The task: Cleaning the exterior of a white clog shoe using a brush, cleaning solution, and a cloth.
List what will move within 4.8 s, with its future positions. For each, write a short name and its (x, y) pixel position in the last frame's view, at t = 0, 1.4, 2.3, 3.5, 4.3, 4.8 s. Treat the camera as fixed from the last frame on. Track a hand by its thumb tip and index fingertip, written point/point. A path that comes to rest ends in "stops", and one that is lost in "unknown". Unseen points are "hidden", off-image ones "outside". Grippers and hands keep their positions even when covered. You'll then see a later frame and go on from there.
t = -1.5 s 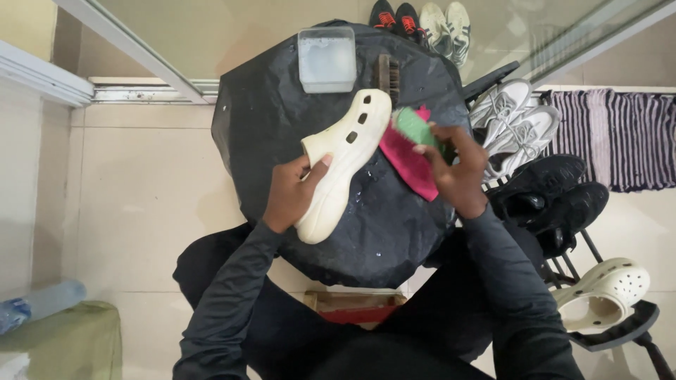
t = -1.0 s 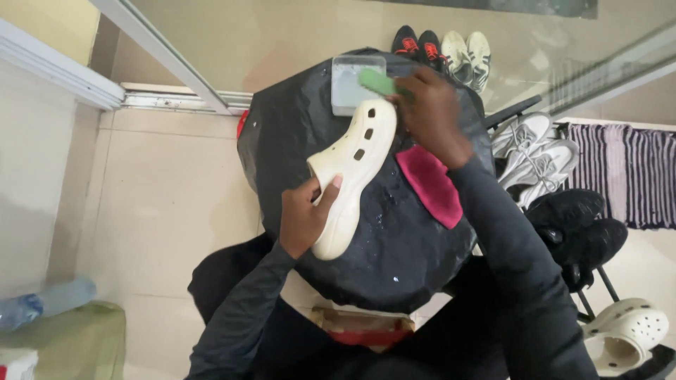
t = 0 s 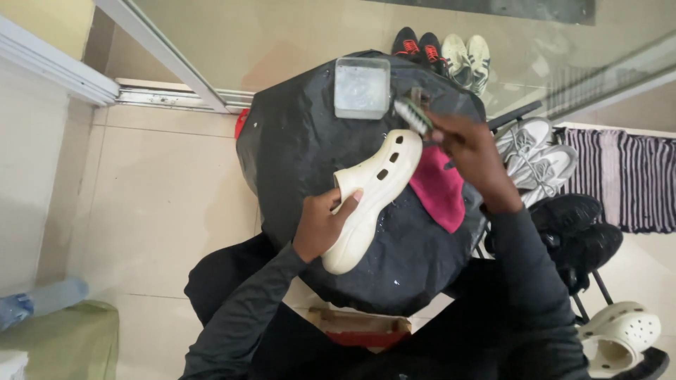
white clog shoe: (370, 195) (378, 198) (387, 193) (380, 194) (379, 185) (381, 191)
green scrub brush: (420, 123) (401, 218) (417, 201) (387, 249) (389, 240) (399, 220)
left hand: (356, 196)/(345, 215) (358, 197)/(353, 219) (365, 203)/(356, 226) (357, 195)/(357, 220) (355, 195)/(353, 219) (356, 197)/(352, 225)
right hand: (430, 135)/(423, 112) (413, 224)/(403, 211) (421, 212)/(421, 194) (418, 270)/(383, 235) (409, 254)/(390, 233) (419, 233)/(403, 216)

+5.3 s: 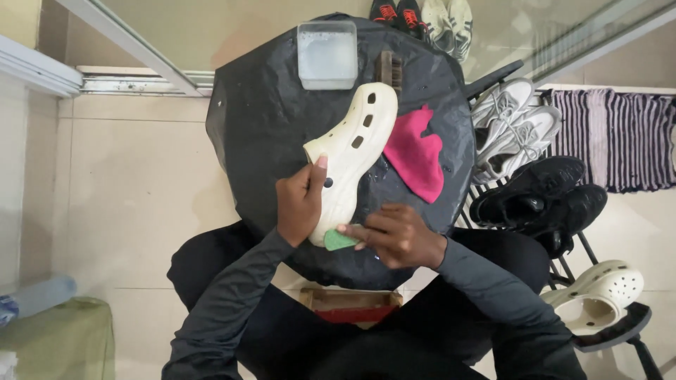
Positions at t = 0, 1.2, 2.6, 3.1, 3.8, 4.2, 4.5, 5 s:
white clog shoe: (348, 159) (349, 160) (343, 149) (343, 147) (352, 150) (357, 154) (360, 157) (364, 161)
green scrub brush: (344, 237) (456, 97) (440, 110) stops
pink cloth: (415, 153) (415, 153) (410, 156) (400, 219) (373, 228) (372, 231) (374, 229) (376, 218)
left hand: (319, 166)/(321, 195) (319, 163)/(322, 192) (311, 152)/(313, 186) (309, 153)/(314, 187) (322, 155)/(324, 186) (328, 158)/(331, 186) (332, 160)/(332, 189) (338, 165)/(336, 191)
right hand: (359, 245)/(342, 228) (459, 103)/(458, 103) (430, 178)/(419, 175) (409, 198)/(394, 203) (353, 242)/(342, 235) (352, 245)/(327, 237) (348, 247)/(329, 235) (360, 222)/(341, 213)

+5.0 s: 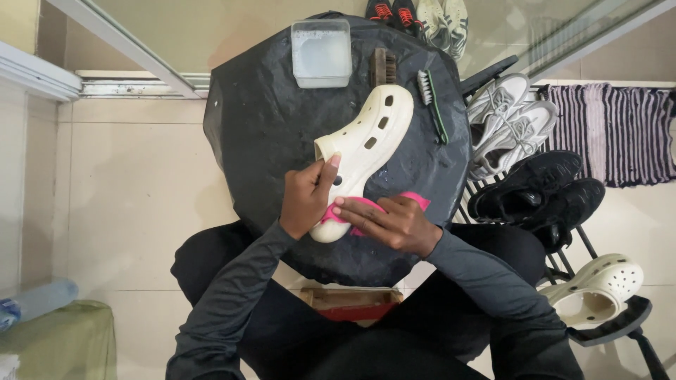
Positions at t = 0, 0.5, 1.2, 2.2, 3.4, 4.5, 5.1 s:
white clog shoe: (359, 157) (359, 165) (355, 171) (366, 182) (372, 191) (338, 148) (329, 142)
pink cloth: (368, 209) (378, 195) (381, 163) (424, 138) (444, 164) (430, 183) (422, 171)
left hand: (333, 161)/(332, 187) (332, 160)/(327, 194) (336, 171)/(330, 200) (343, 186)/(331, 214) (343, 194)/(326, 218) (290, 156)/(296, 188) (283, 150)/(290, 185)
right hand: (356, 217)/(337, 209) (364, 202)/(351, 186) (395, 164)/(382, 148) (435, 135)/(429, 118) (442, 131)/(432, 118) (412, 157)/(395, 149) (428, 139)/(416, 134)

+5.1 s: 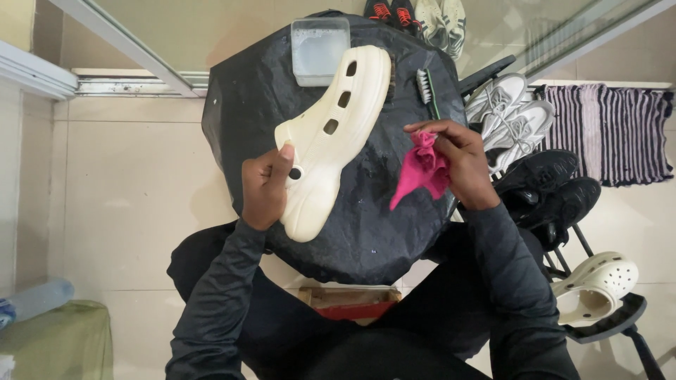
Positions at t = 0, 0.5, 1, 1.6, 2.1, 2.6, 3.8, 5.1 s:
pink cloth: (421, 169) (379, 172) (366, 182) (365, 170) (362, 167) (363, 164) (374, 167) (364, 168)
right hand: (428, 137)/(416, 132) (383, 174)/(373, 161) (372, 176)/(364, 148) (376, 168)/(375, 162) (381, 170)/(376, 157) (374, 190)/(374, 189) (402, 143)/(390, 138) (369, 169)/(371, 115)

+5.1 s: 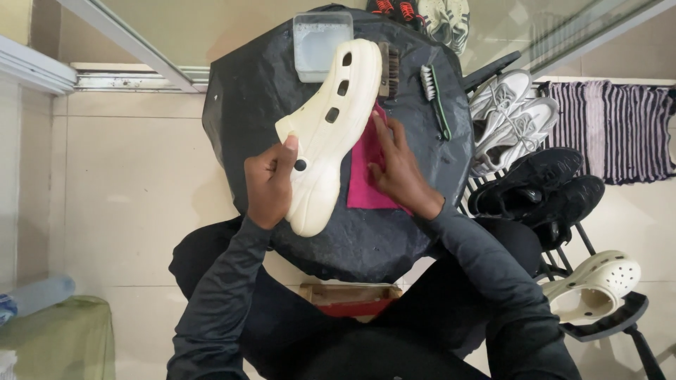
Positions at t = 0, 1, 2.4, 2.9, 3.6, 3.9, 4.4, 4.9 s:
white clog shoe: (328, 133) (329, 132) (321, 128) (317, 127) (362, 148) (372, 152) stops
green scrub brush: (435, 100) (435, 100) (435, 100) (435, 100) (436, 97) (437, 95) (468, 99) (412, 160)
pink cloth: (367, 167) (367, 164) (385, 151) (377, 150) (395, 174) stops
left hand: (287, 142)/(299, 172) (287, 140)/(298, 172) (282, 132)/(294, 169) (276, 133)/(289, 169) (331, 141)/(332, 176) (347, 144)/(341, 178) (353, 145)/(339, 179) (351, 150)/(339, 178)
right hand: (371, 167)/(374, 113) (360, 174)/(365, 145) (353, 199)/(350, 198) (343, 199)/(335, 197) (435, 126)/(449, 117) (451, 125)/(453, 117) (485, 108)/(491, 112) (414, 162)/(424, 150)

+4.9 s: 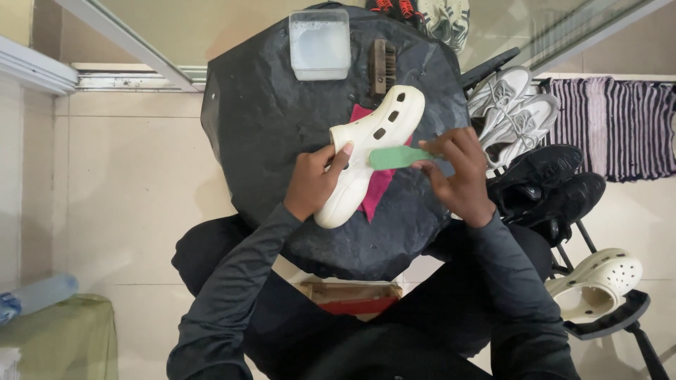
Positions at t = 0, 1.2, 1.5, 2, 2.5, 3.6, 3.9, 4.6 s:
green scrub brush: (407, 157) (389, 186) (386, 193) (386, 196) (382, 197) (387, 183) (375, 203) (387, 181)
right hand: (410, 159)/(420, 147) (396, 189)/(401, 179) (391, 194)/(397, 186) (393, 196)/(397, 189) (389, 198)/(394, 190) (395, 185)/(400, 177) (384, 203)/(387, 196) (398, 186)/(401, 178)

